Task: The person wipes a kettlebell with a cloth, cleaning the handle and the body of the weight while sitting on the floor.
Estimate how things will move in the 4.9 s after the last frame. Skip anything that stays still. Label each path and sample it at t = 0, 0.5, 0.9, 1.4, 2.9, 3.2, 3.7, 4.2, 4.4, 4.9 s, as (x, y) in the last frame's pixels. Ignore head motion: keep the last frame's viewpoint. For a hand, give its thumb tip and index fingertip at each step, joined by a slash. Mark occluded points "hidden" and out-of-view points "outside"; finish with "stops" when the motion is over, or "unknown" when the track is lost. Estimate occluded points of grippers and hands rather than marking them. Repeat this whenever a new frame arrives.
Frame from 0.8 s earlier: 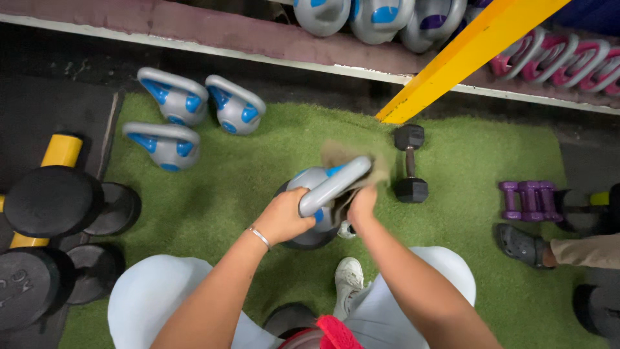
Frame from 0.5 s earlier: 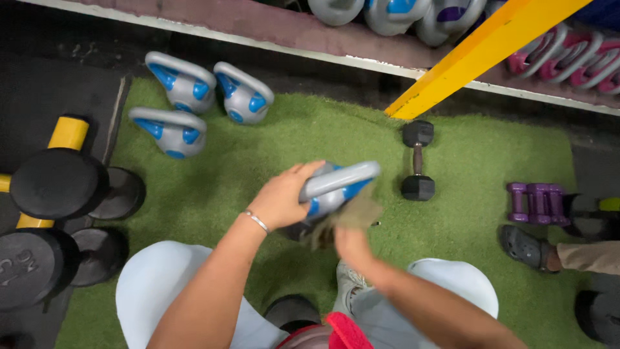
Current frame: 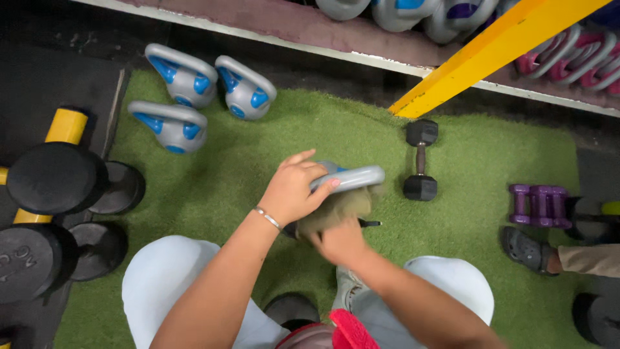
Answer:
olive-brown cloth: (336, 209) (337, 167) (328, 211) (322, 216) (320, 215) (324, 207) (324, 217) (325, 205) (325, 205) (324, 225)
left hand: (335, 184)/(328, 179) (334, 185)/(330, 176) (339, 187)/(339, 175) (340, 182)/(333, 175) (348, 188)/(338, 171) stops
right hand: (306, 231)/(320, 218) (300, 222)/(318, 204) (331, 231)/(331, 210) (300, 212)/(294, 172) (311, 218)/(310, 194) (321, 250)/(321, 204) (305, 221)/(304, 186) (315, 263)/(320, 211) (306, 261)/(318, 207) (304, 224)/(310, 172)

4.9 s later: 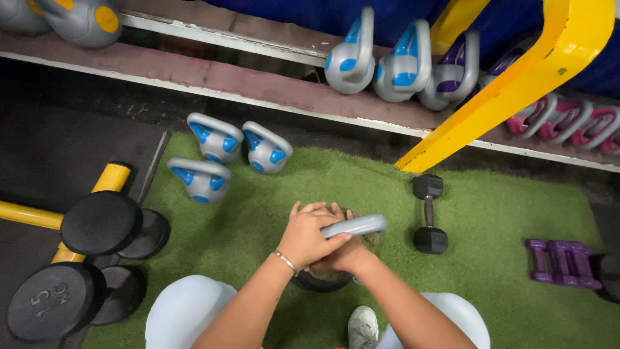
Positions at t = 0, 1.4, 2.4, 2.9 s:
olive-brown cloth: (331, 270) (350, 244) (344, 243) (334, 252)
right hand: (312, 270)/(318, 220) (313, 293)/(325, 249) (301, 279)/(313, 236) (325, 260)/(329, 246)

